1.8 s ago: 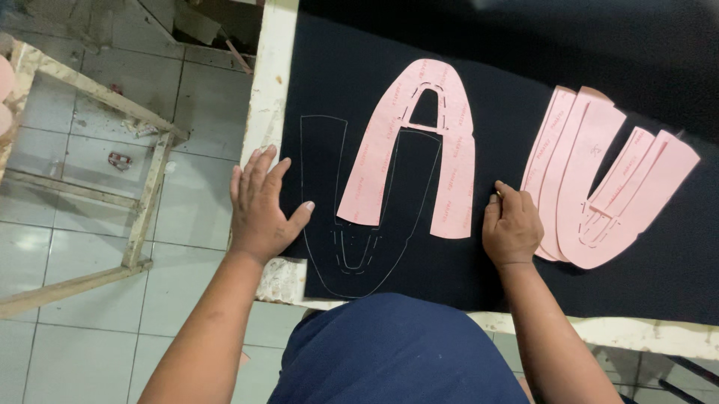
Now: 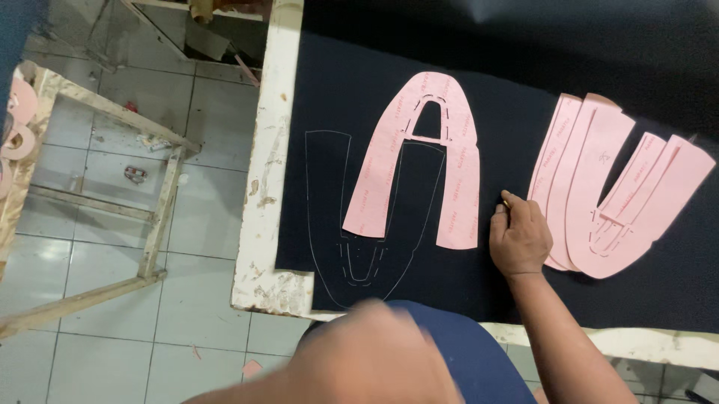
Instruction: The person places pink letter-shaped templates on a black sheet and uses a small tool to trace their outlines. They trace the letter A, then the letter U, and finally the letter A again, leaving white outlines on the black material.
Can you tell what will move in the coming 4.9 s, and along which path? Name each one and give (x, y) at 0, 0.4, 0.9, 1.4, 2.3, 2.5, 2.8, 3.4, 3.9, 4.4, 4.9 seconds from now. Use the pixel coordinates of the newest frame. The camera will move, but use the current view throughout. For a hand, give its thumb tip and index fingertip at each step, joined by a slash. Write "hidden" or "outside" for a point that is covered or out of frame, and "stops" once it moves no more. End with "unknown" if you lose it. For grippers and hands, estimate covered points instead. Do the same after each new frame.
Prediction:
left hand: outside (365, 276)/(364, 264) (373, 274)/(376, 247) (371, 270)/(376, 244) (372, 271)/(378, 249) (372, 269)/(377, 247) (371, 269)/(379, 246) (370, 273)/(380, 247) (370, 272)/(383, 239) (371, 269)/(379, 236) (391, 257)/(395, 234)

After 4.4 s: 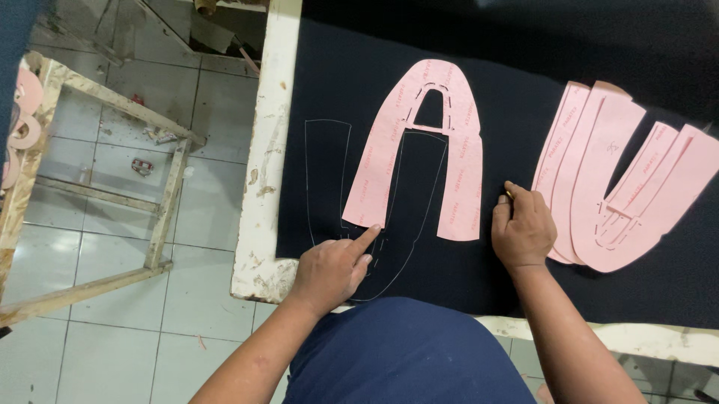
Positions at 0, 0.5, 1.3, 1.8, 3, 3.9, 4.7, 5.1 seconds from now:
thin gold tracing pen: (508, 193) (507, 191) (442, 133) (334, 202) hidden (410, 47) (489, 103) (493, 157)
left hand: (369, 258)/(378, 225) (389, 246)/(394, 223) (447, 206)/(437, 150) (434, 201)/(425, 147) (441, 207)/(428, 155) (444, 200)/(443, 155) (451, 204)/(451, 154) (455, 205)/(455, 158)
right hand: (506, 197)/(508, 187) (505, 195)/(507, 183) (450, 142)/(443, 136) (363, 159)/(378, 139) (351, 154)/(351, 156) (410, 45)/(413, 44) (493, 97)/(491, 101) (502, 155)/(500, 155)

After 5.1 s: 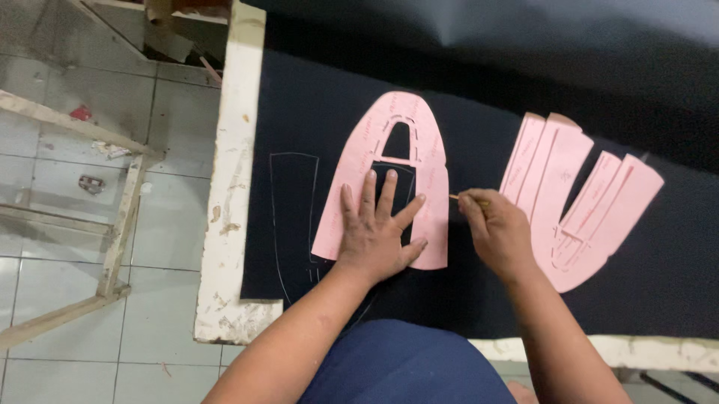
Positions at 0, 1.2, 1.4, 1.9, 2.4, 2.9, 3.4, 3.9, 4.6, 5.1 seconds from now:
thin gold tracing pen: (458, 198) (424, 273) (423, 272) (426, 236) (428, 214) (426, 165) (423, 162) (421, 163) (420, 144) (407, 109)
left hand: (424, 243)/(423, 196) (421, 236)/(423, 204) (420, 234)/(422, 204) (398, 229)/(415, 200) (356, 209)/(366, 180) (349, 212)/(366, 182) (347, 206)/(365, 181) (348, 203)/(366, 181) (340, 192)/(362, 163) (343, 186)/(361, 165)
right hand: (467, 197)/(465, 195) (430, 287)/(427, 276) (427, 285)/(423, 275) (429, 242)/(429, 237) (429, 217)/(432, 213) (425, 168)/(429, 165) (418, 164)/(421, 162) (416, 164)/(420, 162) (415, 148)/(420, 149) (398, 112)/(403, 112)

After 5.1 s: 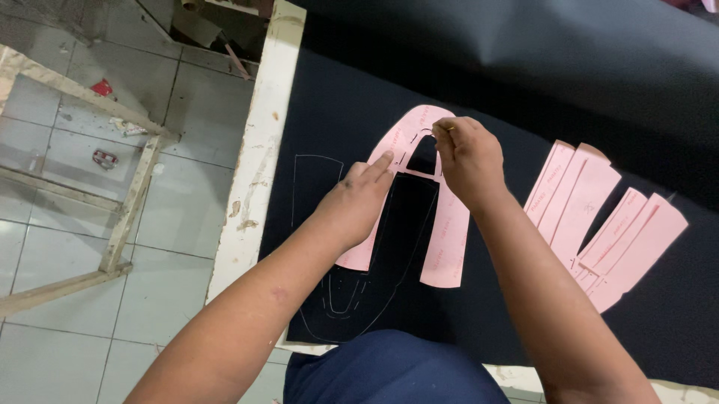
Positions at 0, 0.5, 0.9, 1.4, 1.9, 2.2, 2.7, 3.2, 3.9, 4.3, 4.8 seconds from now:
thin gold tracing pen: (444, 127) (415, 168) (411, 172) (404, 175) (389, 224) (375, 267) (367, 280) (329, 271) (355, 279) (424, 172) (406, 160)
left hand: (370, 197)/(389, 177) (371, 197)/(388, 176) (368, 201)/(383, 184) (373, 199)/(383, 187) (367, 218)/(384, 186) (363, 242)/(383, 191) (355, 254)/(384, 189) (353, 251)/(381, 181) (351, 251)/(377, 194) (378, 211)/(381, 206) (377, 204)/(381, 199)
right hand: (435, 129)/(439, 129) (418, 167)/(417, 167) (416, 176)/(416, 172) (408, 176)/(407, 170) (396, 233)/(393, 226) (387, 279)/(382, 270) (378, 298)/(371, 285) (341, 291)/(328, 276) (365, 288)/(359, 275) (436, 172)/(432, 166) (408, 156)/(410, 155)

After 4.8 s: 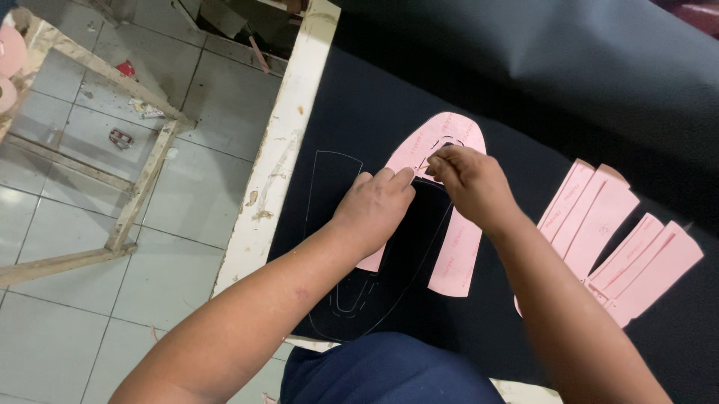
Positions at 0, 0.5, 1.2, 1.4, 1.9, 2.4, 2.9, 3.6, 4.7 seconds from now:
thin gold tracing pen: (429, 165) (433, 150) (452, 131) (454, 129) (459, 132) (458, 130) (475, 132) (486, 145) (481, 176)
left hand: (397, 206)/(401, 202) (402, 200)/(412, 182) (401, 199)/(426, 163) (400, 200)/(429, 159) (395, 199)/(435, 155) (398, 200)/(440, 156) (398, 198)/(440, 157) (392, 208)/(453, 182) (391, 208)/(453, 184)
right hand: (433, 161)/(433, 160) (433, 148)/(437, 146) (448, 129)/(452, 126) (454, 125)/(457, 124) (464, 132)/(463, 127) (457, 132)/(457, 129) (474, 132)/(475, 128) (482, 143)/(484, 139) (478, 177)/(481, 173)

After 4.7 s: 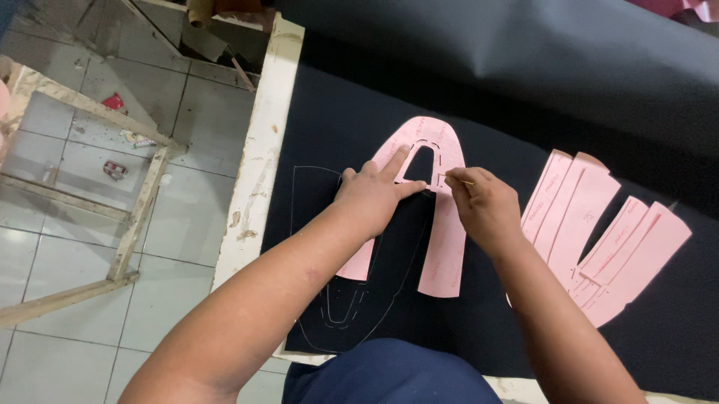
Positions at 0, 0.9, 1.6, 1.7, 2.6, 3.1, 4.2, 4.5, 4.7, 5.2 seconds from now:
single pink arch-shaped template: (416, 183) (416, 183) (416, 183) (416, 183) (417, 188) (423, 198) (374, 312) (397, 297) (398, 298) (392, 289)
stack of pink U-shaped templates: (591, 244) (591, 244) (591, 244) (591, 244) (591, 244) (597, 262) (597, 273) (601, 281) (619, 298) outside
thin gold tracing pen: (452, 177) (449, 187) (414, 173) (410, 172) (478, 193) hidden hidden hidden hidden hidden
left hand: (367, 217)/(426, 188) (370, 223)/(426, 188) (372, 233)/(383, 175) (372, 232)/(384, 175) (379, 232)/(379, 183) (367, 243)/(349, 202) (356, 365)/(356, 354) (383, 351)/(379, 340) stops
right hand: (449, 178)/(452, 174) (454, 188)/(458, 184) (416, 173)/(413, 169) (412, 173)/(409, 169) (475, 202)/(476, 189) (503, 290)/(539, 271) (614, 321)/(605, 320) (604, 323)/(605, 328) (625, 342)/(625, 338) outside

